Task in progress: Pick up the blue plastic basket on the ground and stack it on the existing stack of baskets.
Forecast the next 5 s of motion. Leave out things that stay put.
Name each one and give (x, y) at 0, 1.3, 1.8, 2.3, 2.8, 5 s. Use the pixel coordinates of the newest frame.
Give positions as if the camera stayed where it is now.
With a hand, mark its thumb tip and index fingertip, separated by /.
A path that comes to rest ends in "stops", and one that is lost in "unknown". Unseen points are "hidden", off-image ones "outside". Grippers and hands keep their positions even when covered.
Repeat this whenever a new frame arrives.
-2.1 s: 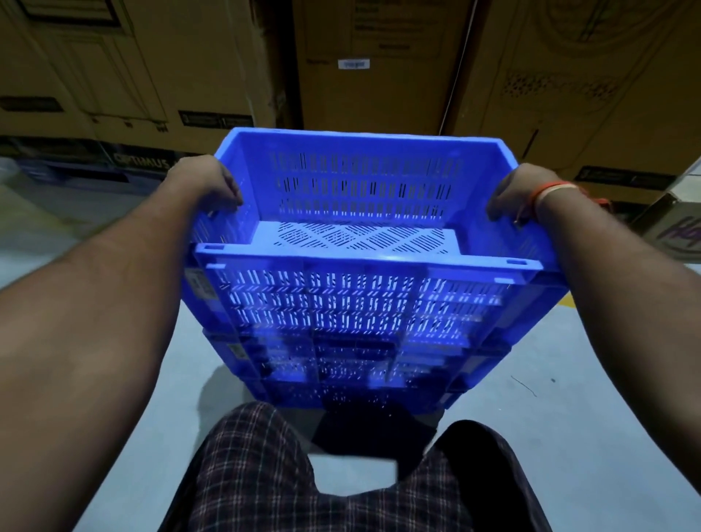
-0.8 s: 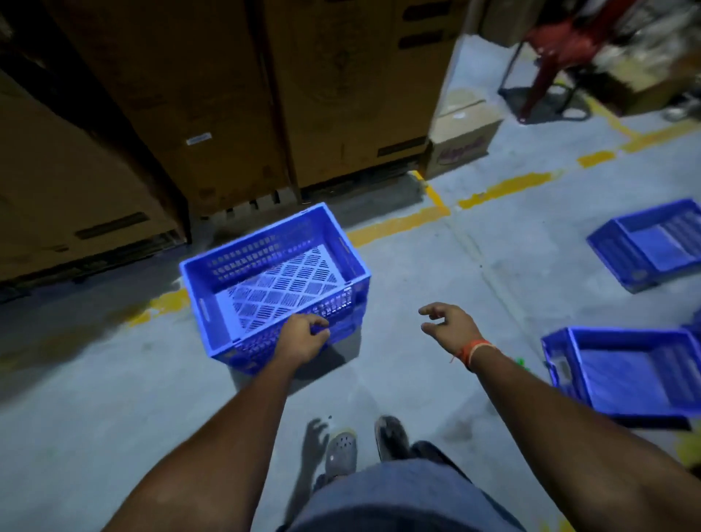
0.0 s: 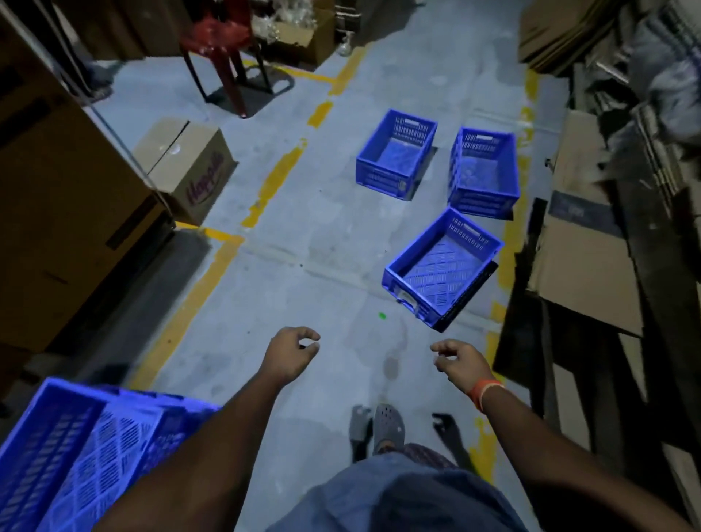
blue plastic basket: (483, 170) (483, 170) (483, 170) (483, 170) (483, 170) (481, 142)
left hand: (317, 345)/(319, 341) (382, 72)/(384, 73) (449, 55)/(449, 61) (477, 118)/(480, 122) (475, 143)/(479, 144) (476, 100)/(478, 102)
right hand: (437, 364)/(431, 355) (431, 121)/(431, 120) (465, 106)/(467, 109) (485, 168)/(491, 171) (485, 187)/(493, 186) (504, 164)/(502, 162)

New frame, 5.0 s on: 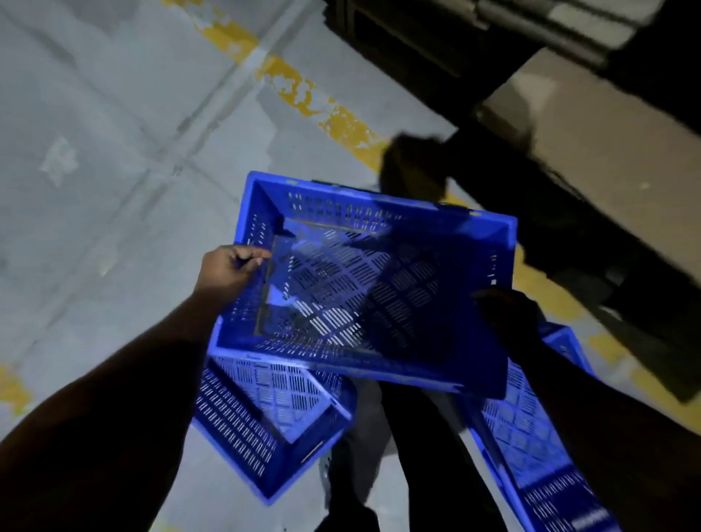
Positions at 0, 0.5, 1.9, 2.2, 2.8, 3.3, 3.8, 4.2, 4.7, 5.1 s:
blue plastic basket: (367, 285) (366, 411) outside outside outside outside outside outside outside outside
left hand: (259, 261)/(267, 256) (138, 448)/(153, 432) outside outside unknown
right hand: (479, 302)/(470, 301) (579, 503)/(565, 481) outside outside unknown

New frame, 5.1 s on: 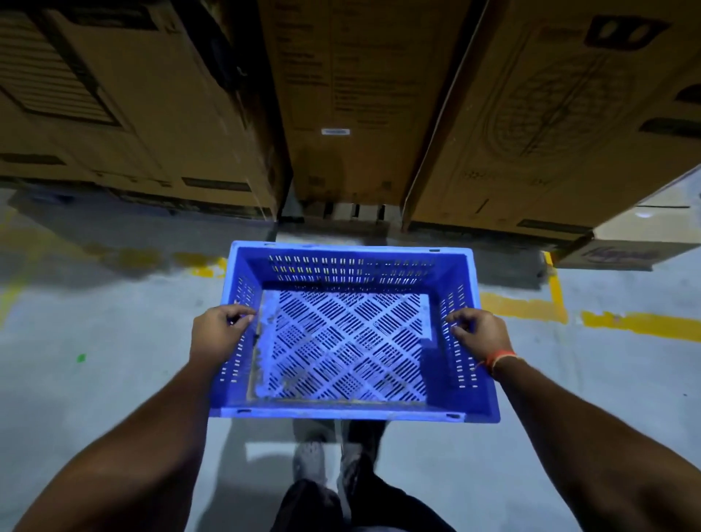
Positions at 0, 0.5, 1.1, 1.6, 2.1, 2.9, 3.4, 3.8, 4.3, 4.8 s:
blue plastic basket: (353, 332) (355, 332) (356, 333) (355, 334) (355, 342) (353, 346) (356, 358) stops
left hand: (249, 320)/(253, 317) (253, 317)/(257, 315) (250, 316)/(254, 313) (254, 332)/(256, 319) (242, 345)/(250, 332) (239, 339)/(244, 331) (236, 346)/(245, 342) (235, 347)/(242, 350) (236, 347)/(244, 345) (237, 348)/(245, 344)

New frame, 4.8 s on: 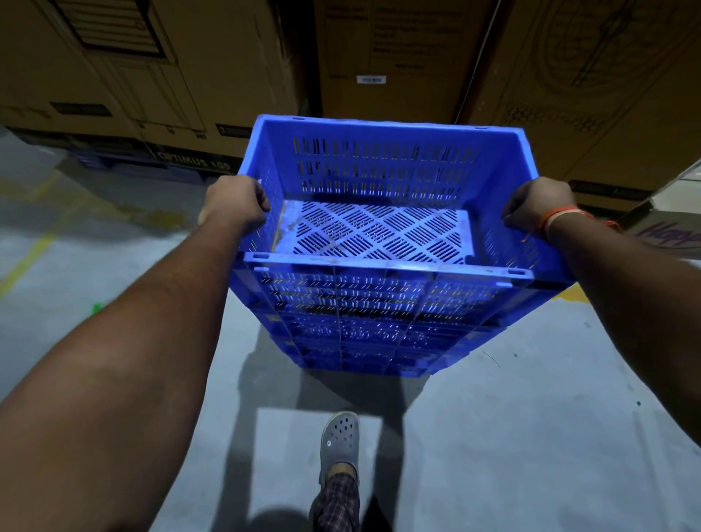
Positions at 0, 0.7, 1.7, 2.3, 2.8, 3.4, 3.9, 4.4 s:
blue plastic basket: (389, 223) (395, 223) (395, 213) (386, 194) (379, 184) stops
left hand: (256, 211)/(265, 210) (256, 210)/(268, 210) (252, 210)/(269, 206) (257, 206)/(273, 201) (279, 196)/(272, 174) (628, 280)/(660, 272) outside outside
right hand: (510, 221)/(506, 218) (509, 223)/(505, 217) (508, 224)/(506, 219) (508, 224)/(505, 219) (513, 223)/(525, 196) outside outside outside

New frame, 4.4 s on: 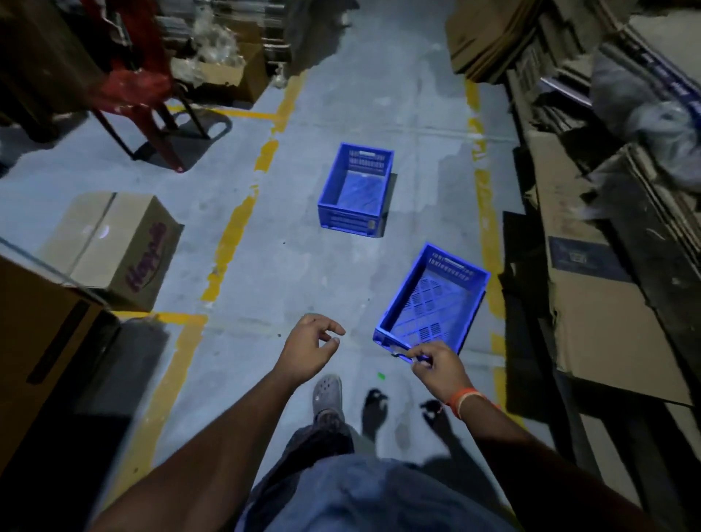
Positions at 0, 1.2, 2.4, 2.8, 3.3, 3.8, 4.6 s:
blue plastic basket: (433, 304) (433, 304) (399, 310) (399, 312) (405, 315) (396, 319) (378, 475)
left hand: (336, 341)/(343, 335) (420, 344)/(413, 335) (363, 331)/(361, 323) (362, 334)/(363, 324) (363, 329)/(362, 325) (331, 350)/(327, 346) outside
right hand: (419, 370)/(408, 359) (443, 306)/(437, 303) (433, 286)/(428, 282) (434, 280)/(431, 276) (449, 283)/(443, 280) (451, 270)/(443, 265) (413, 373)/(406, 372)

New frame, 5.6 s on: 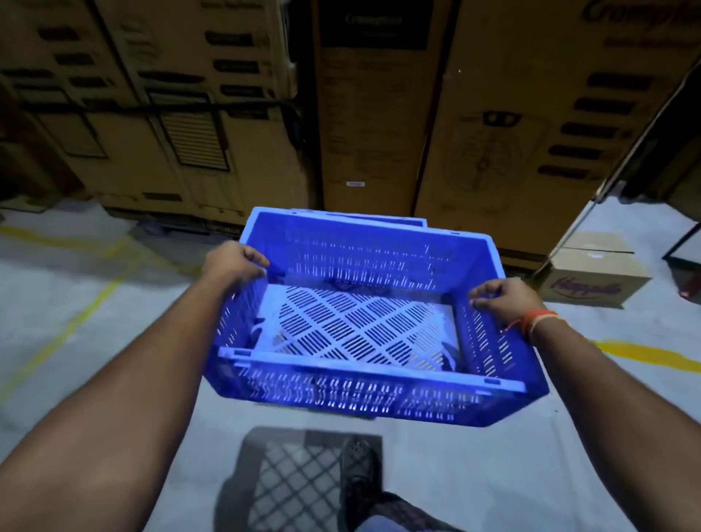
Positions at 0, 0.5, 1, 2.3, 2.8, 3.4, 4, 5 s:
blue plastic basket: (372, 318) (358, 238) (363, 217) (352, 217) stops
left hand: (265, 273)/(265, 268) (271, 205)/(272, 200) (289, 195)/(291, 191) (283, 205)/(284, 199) stops
right hand: (473, 305)/(475, 301) (433, 225)/(434, 223) (428, 208)/(430, 207) (419, 206)/(421, 206) (421, 205)/(422, 207) (422, 208)/(422, 206) stops

